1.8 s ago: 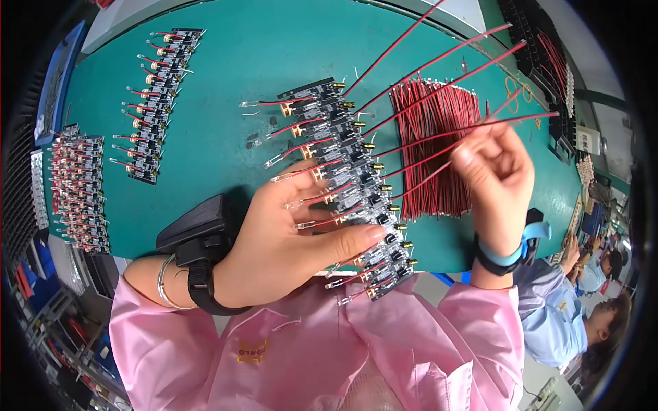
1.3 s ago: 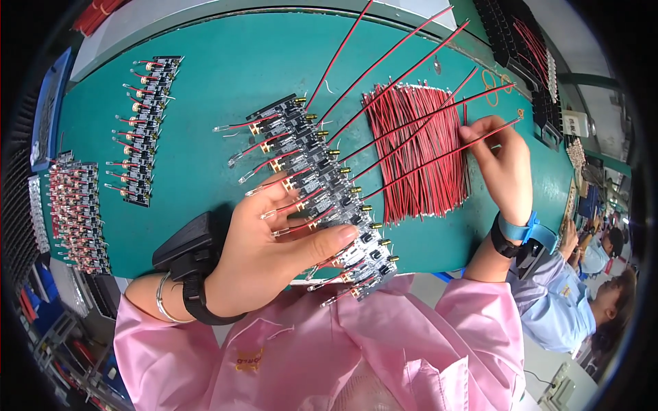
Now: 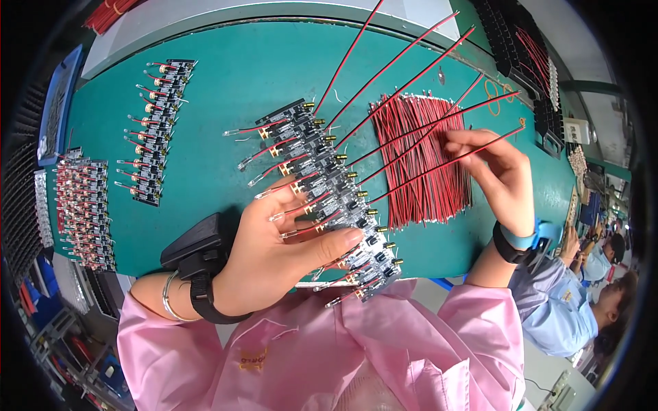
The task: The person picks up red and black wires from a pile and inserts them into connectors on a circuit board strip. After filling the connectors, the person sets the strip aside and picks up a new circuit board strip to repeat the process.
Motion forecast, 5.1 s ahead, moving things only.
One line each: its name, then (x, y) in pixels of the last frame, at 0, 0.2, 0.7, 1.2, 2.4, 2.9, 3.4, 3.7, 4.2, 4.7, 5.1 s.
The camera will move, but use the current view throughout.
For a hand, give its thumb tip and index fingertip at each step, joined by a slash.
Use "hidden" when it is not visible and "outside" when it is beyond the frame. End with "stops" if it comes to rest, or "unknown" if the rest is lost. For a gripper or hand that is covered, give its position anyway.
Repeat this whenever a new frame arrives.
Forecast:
red and black wire: hidden (429, 151) (444, 165) (464, 148) (498, 150) (458, 171) (459, 183) (464, 188) (464, 186) (469, 202) (471, 210)
right hand: (474, 162)/(466, 138) (465, 145)/(461, 125) (460, 145)/(457, 131) (464, 138)/(462, 136) (465, 190)/(454, 172) (401, 214)/(402, 197) (394, 219)/(401, 211) stops

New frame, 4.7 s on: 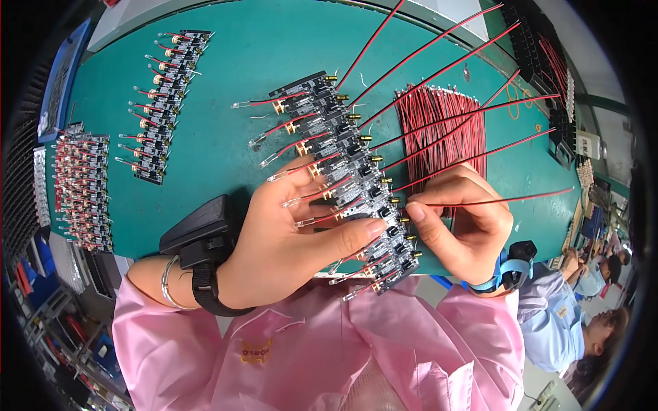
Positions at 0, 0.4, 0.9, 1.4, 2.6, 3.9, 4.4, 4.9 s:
red and black wire: (478, 155) (475, 158) (481, 161) (481, 161) (477, 165) (465, 145) stops
red and black wire: (491, 201) (493, 210) (492, 199) (490, 198) (489, 230) (472, 167) stops
left hand: (378, 230)/(363, 177) (378, 231)/(363, 177) (381, 232)/(366, 175) (378, 232)/(365, 175) (379, 232)/(358, 170) (368, 221)/(357, 178) stops
right hand: (414, 211)/(420, 201) (413, 215)/(421, 205) (417, 212)/(423, 207) (416, 212)/(423, 208) (413, 215)/(423, 214) (467, 144)/(469, 145) (478, 149)/(484, 133) (491, 171)/(478, 150)

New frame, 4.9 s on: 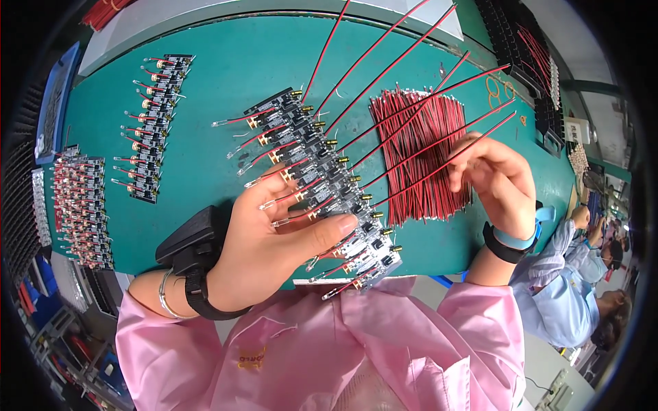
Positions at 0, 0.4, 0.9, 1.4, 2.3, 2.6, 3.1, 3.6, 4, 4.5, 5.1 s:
red and black wire: (440, 140) (442, 133) (440, 128) (442, 131) (440, 136) (437, 138) (436, 126) (437, 125) (437, 124) (441, 121) (435, 117)
red and black wire: (448, 162) (451, 155) (448, 152) (451, 154) (447, 158) (444, 161) (445, 146) (445, 147) (444, 147) (451, 143) (445, 139)
red and black wire: (468, 159) (479, 153) (478, 164) (469, 177) (474, 215) (472, 200) (460, 173) (461, 171) (461, 170) (467, 167) (462, 164)
red and black wire: hidden hidden hidden hidden hidden hidden hidden (458, 149) (483, 144) (521, 157) (532, 196)
left hand: (348, 225)/(335, 188) (349, 222)/(333, 182) (349, 220)/(333, 178) (352, 219)/(335, 178) (350, 220)/(334, 180) (349, 220)/(334, 180) (348, 214)/(333, 173) unknown
right hand: (471, 166)/(456, 147) (471, 163)/(457, 139) (425, 207)/(423, 179) (395, 221)/(411, 189) (397, 216)/(422, 203) (395, 219)/(412, 200) (463, 144)/(471, 142) (450, 156)/(460, 161) (479, 146)/(482, 142) (512, 182)/(511, 150) (491, 217)/(452, 221)

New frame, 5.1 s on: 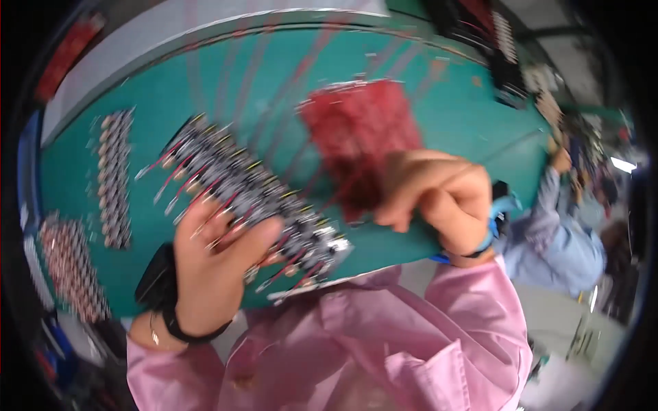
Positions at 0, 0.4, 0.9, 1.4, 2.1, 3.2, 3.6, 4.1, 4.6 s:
red and black wire: (343, 108) (337, 107) (341, 107) (345, 105) (348, 104) (347, 100) (346, 100) (342, 96) (340, 92)
red and black wire: (360, 127) (354, 126) (358, 126) (361, 126) (364, 123) (364, 120) (362, 121) (357, 117) (356, 113)
red and black wire: (385, 149) (379, 148) (382, 149) (384, 148) (385, 144) (386, 139) (386, 140) (382, 137) (381, 134)
red and black wire: (478, 162) (415, 186) (420, 181) (434, 190) (440, 205) (418, 160) (418, 160) (416, 155) (414, 153)
left hand: (269, 230)/(239, 194) (271, 228)/(248, 198) (273, 227)/(248, 197) (279, 223)/(255, 191) (285, 220)/(261, 188) (280, 218)/(254, 186) (283, 218)/(258, 185) (279, 215)/(257, 185) (278, 213)/(258, 180)
right hand: (429, 200)/(389, 212) (348, 221)/(347, 211) (355, 214)/(365, 210) (353, 215)/(360, 212) (357, 213)/(363, 206) (399, 125)/(411, 125) (402, 121)/(412, 125) (419, 118)/(411, 107) (434, 132)/(408, 120)

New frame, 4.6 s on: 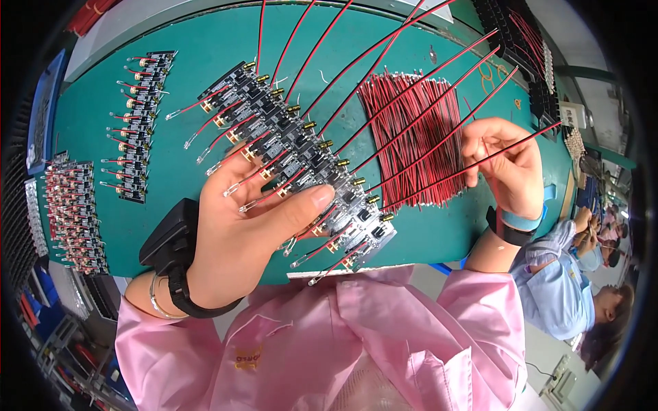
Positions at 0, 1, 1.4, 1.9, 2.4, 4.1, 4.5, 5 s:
circuit board strip: (296, 159) (298, 150) (296, 150) (298, 149) (300, 148) hidden (301, 149) (304, 149)
red and black wire: (416, 83) (416, 69) (409, 74) (411, 74) (410, 77) hidden (412, 76) (414, 79)
red and black wire: (448, 137) (446, 123) (444, 123) (445, 121) (444, 124) hidden (447, 125) (446, 127)
red and black wire: (476, 164) (472, 149) (470, 150) (471, 149) (469, 150) hidden (470, 152) (467, 153)
red and black wire: (473, 144) (477, 173) (474, 175) (477, 183) (481, 185) (465, 167) (474, 180) (475, 197)
right hand: (488, 148)/(464, 129) (432, 191)/(438, 184) (413, 207)/(420, 200) (412, 209)/(423, 202) (410, 208)/(420, 203) (406, 216)/(415, 199) (406, 210)/(416, 202) (403, 211)/(414, 206)

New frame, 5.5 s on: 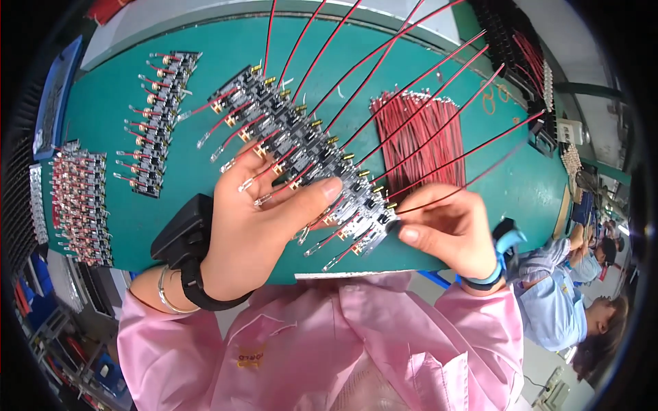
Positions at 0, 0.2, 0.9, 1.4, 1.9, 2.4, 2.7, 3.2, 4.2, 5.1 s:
circuit board strip: (303, 154) (310, 153) (473, 188) (504, 185) (504, 179) (509, 186) stops
circuit board strip: (158, 121) (158, 121) (158, 121) (158, 121) (158, 121) (158, 121) (159, 130) (159, 160) (312, 207) (318, 243)
red and black wire: (472, 151) (495, 175) (530, 222) (537, 223) hidden hidden hidden hidden hidden hidden
red and black wire: (470, 184) (505, 215) (543, 258) (539, 239) stops
left hand: (331, 188)/(313, 155) (321, 191)/(303, 161) (330, 223)/(334, 188) (331, 214)/(337, 185) (183, 202)/(172, 181) (148, 191)/(120, 191) (169, 191)/(135, 189) (163, 215)/(149, 207) (292, 269)/(264, 234) (310, 246)/(312, 210)
right hand: (405, 235)/(400, 210) (384, 233)/(376, 228) (485, 254)/(478, 250) (509, 234)/(504, 232) (510, 227)/(508, 234) (456, 231)/(456, 231) (415, 257)/(416, 255) (275, 325)/(275, 323) (337, 264)/(332, 268) (437, 251)/(438, 243)

